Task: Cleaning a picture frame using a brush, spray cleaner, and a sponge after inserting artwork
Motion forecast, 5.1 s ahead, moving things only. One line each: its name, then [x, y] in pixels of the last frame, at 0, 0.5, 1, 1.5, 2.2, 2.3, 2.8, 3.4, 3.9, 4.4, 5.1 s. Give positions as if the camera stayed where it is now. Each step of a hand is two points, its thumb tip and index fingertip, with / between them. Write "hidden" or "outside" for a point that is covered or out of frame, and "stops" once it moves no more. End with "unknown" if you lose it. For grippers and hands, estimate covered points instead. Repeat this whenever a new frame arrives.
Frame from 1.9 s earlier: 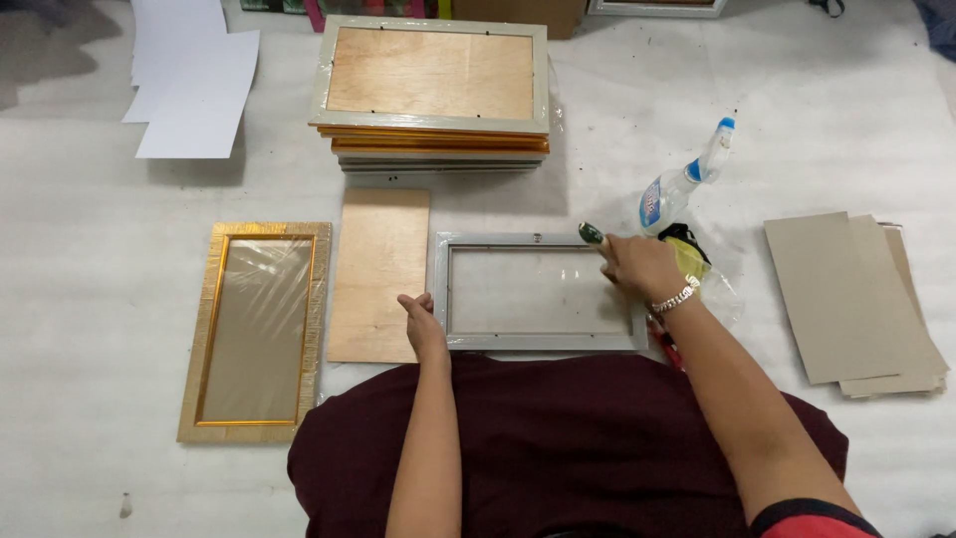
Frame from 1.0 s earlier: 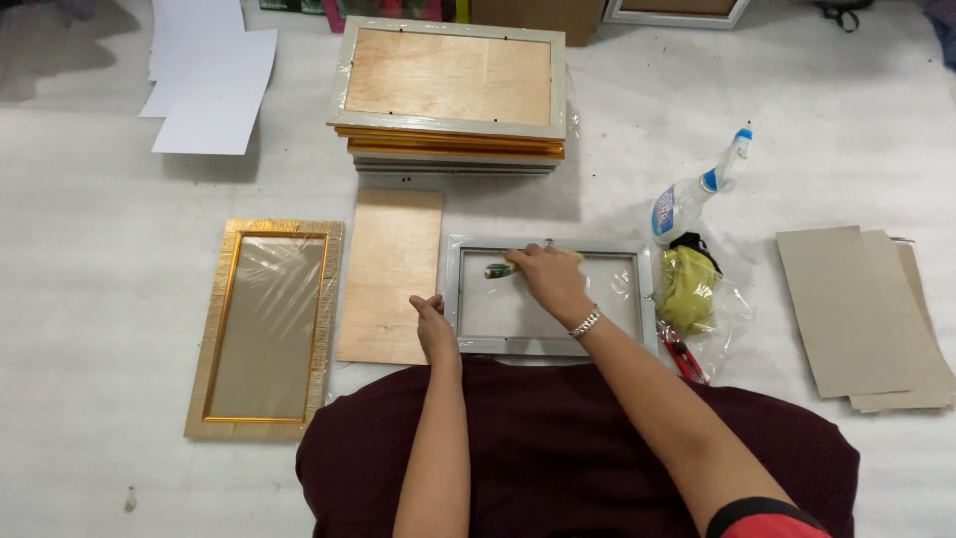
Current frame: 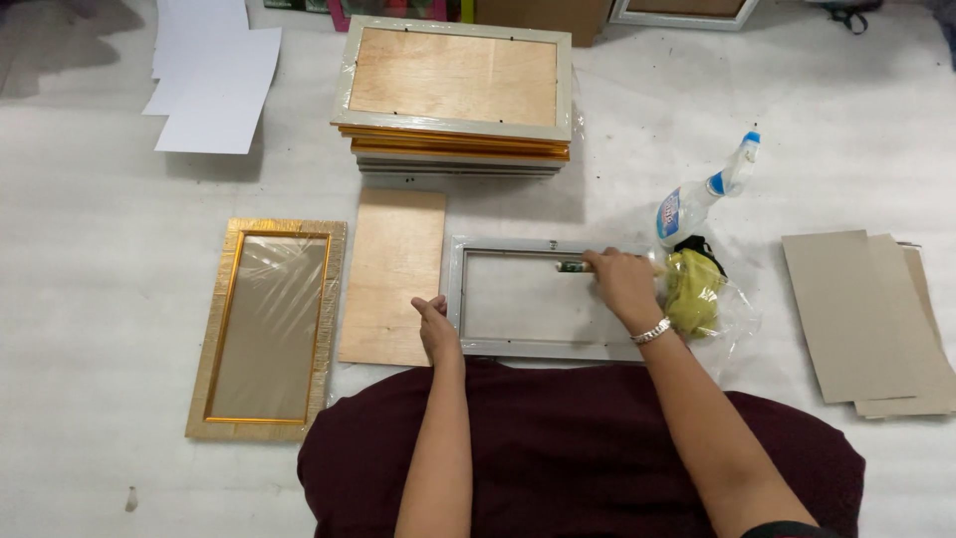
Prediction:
wide paintbrush with green-tipped handle: [609, 266] [452, 255] [490, 301] [496, 290] [567, 303] [579, 261] [611, 302] [627, 307] [646, 299] [560, 308] [504, 212]
right hand: [599, 271]/[583, 261] [448, 260]/[447, 242] [485, 301]/[483, 292] [493, 296]/[488, 272] [563, 306]/[557, 290] [578, 271]/[578, 251] [610, 305]/[606, 289] [627, 312]/[620, 291] [646, 303]/[660, 302] [545, 319]/[556, 303] [504, 223]/[496, 210]

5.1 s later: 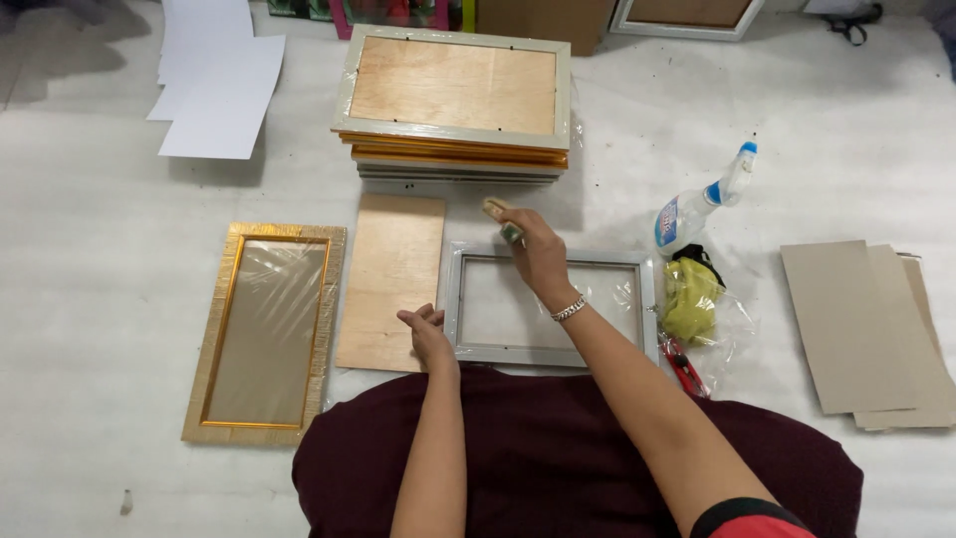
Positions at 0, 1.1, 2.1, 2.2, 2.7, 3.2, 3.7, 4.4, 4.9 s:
wide paintbrush with green-tipped handle: [505, 220] [620, 280] [581, 224] [553, 244] [528, 211] [489, 252] [511, 295] [617, 257] [627, 309]
right hand: [505, 231]/[497, 218] [615, 292]/[640, 290] [574, 234]/[575, 221] [544, 250]/[553, 243] [527, 217]/[524, 207] [477, 250]/[485, 242] [506, 301]/[501, 283] [611, 261]/[615, 245] [629, 311]/[624, 296]

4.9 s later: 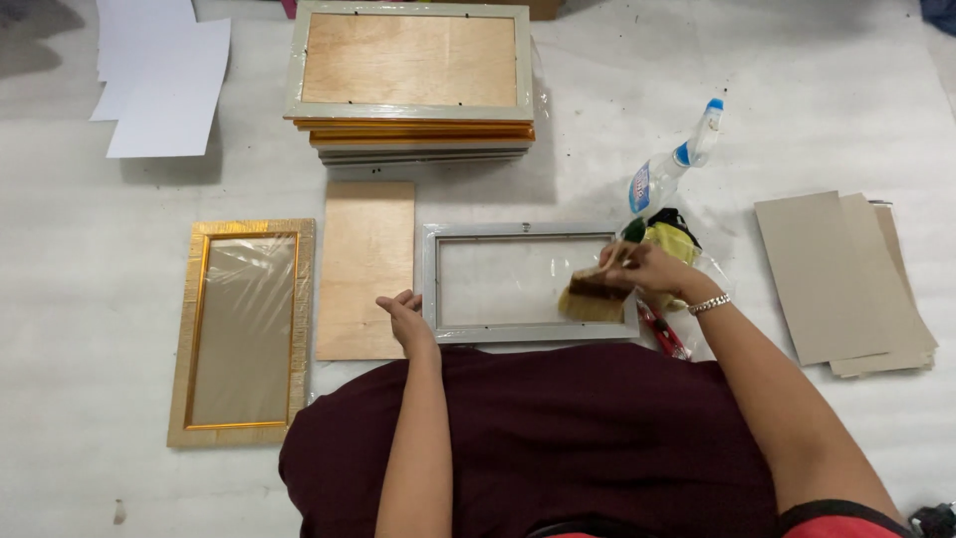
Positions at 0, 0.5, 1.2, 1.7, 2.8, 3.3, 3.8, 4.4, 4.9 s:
wide paintbrush with green-tipped handle: [605, 279] [589, 248] [581, 256] [442, 303] [526, 218] [583, 168] [567, 182] stops
clear spray bottle with blue nozzle: [669, 166] [669, 166] [669, 166] [669, 166] [669, 166] [669, 166] [675, 162] [642, 310] [667, 347]
left hand: [375, 296]/[412, 290] [378, 297]/[415, 290] [375, 296]/[414, 290] [375, 302]/[412, 294] [394, 292]/[415, 294] [417, 290]/[420, 289] [419, 295]/[419, 293] [429, 311]/[417, 305] [432, 330]/[416, 325]
right hand: [607, 281]/[602, 266] [590, 260]/[594, 230] [573, 261]/[574, 238] [436, 320]/[436, 301] [517, 230]/[517, 216] [564, 188]/[564, 169] [675, 136]/[704, 135] [600, 280]/[613, 263] [599, 325]/[621, 316]

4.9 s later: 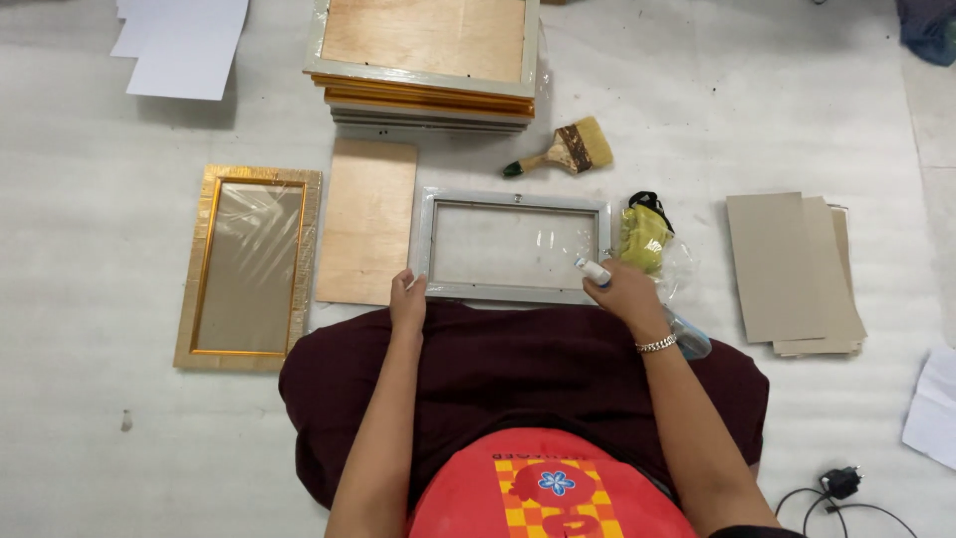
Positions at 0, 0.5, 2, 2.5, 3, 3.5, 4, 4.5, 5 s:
clear spray bottle with blue nozzle: [642, 306] [589, 294] [660, 157] stops
yellow sponge cloth with black strap: [644, 235] [644, 235] [644, 235] [687, 220] [554, 267] [470, 261] [560, 271] [450, 248] [578, 239]
left hand: [424, 276]/[409, 272] [429, 272]/[412, 268] [429, 274]/[413, 271] [427, 275]/[413, 274] [562, 287]/[526, 267] [457, 298]/[458, 287] [427, 289]/[415, 275] [425, 283]/[413, 275] [420, 289]/[412, 259]
right hand: [582, 283]/[603, 277] [529, 283]/[540, 270] [684, 249]/[678, 256] [683, 245]/[703, 237] [561, 287]/[538, 262] [481, 283]/[468, 257] [575, 284]/[563, 283] [458, 265]/[447, 258] [585, 264]/[580, 247]

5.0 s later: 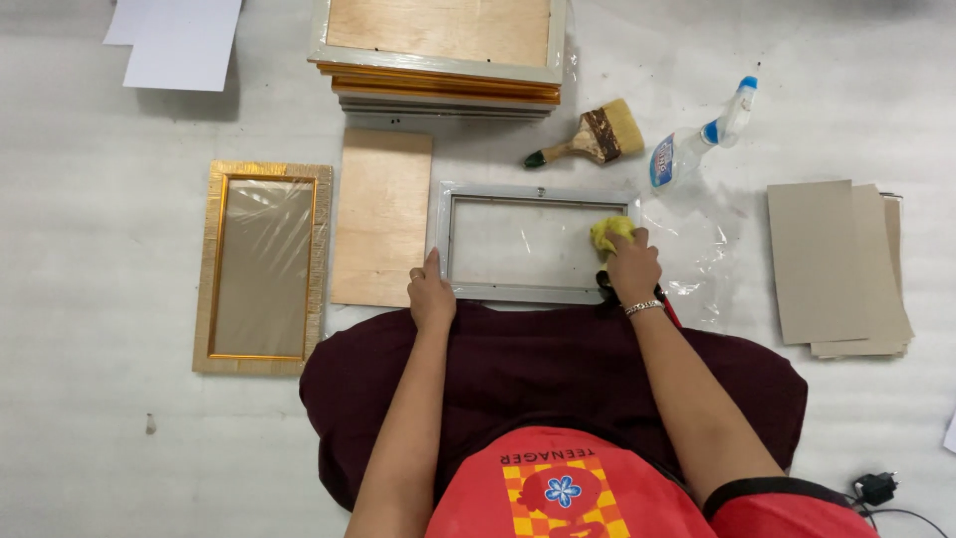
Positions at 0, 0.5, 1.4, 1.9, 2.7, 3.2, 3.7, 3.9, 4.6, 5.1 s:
yellow sponge cloth with black strap: [612, 236] [465, 233] [567, 227] [491, 212] [466, 212] [592, 220] [475, 222] [473, 224] [495, 242] [592, 257]
left hand: [442, 284]/[434, 253] [445, 287]/[437, 255] [445, 283]/[437, 252] [449, 308]/[443, 286] [417, 258]/[419, 258] [448, 282]/[433, 265] stops
right hand: [614, 256]/[609, 238] [467, 243]/[459, 235] [563, 240]/[563, 221] [487, 226]/[487, 204] [459, 226]/[465, 204] [589, 234]/[592, 217] [461, 240]/[470, 218] [471, 244]/[466, 224] [494, 260]/[489, 246] [599, 270]/[590, 266]

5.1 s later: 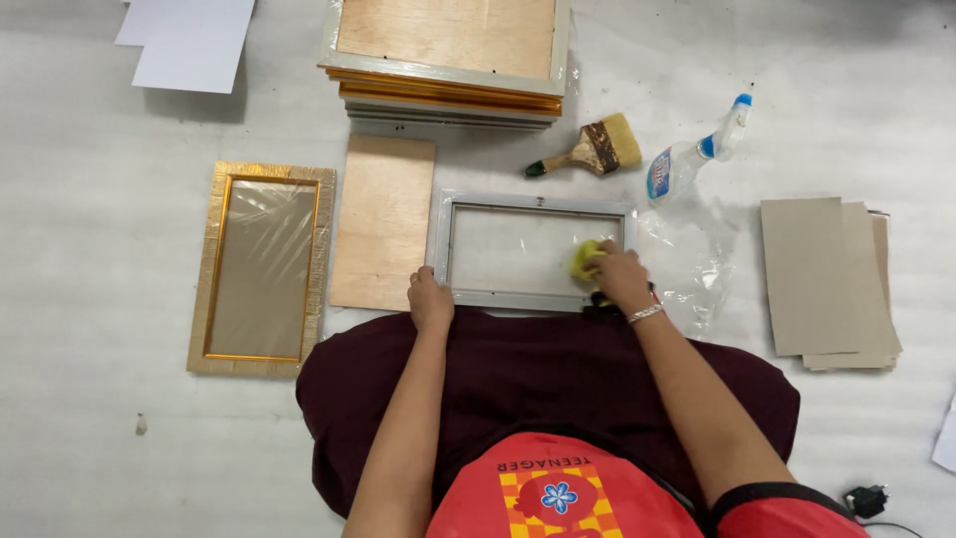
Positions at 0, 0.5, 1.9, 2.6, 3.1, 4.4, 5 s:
yellow sponge cloth with black strap: [590, 262] [464, 264] [487, 270] [562, 268] [505, 248] [556, 224] [496, 241]
right hand: [596, 275]/[588, 271] [471, 275]/[462, 273] [488, 275]/[481, 273] [563, 280]/[560, 277] [508, 258]/[500, 258] [573, 234]/[551, 220] [508, 256]/[489, 242]

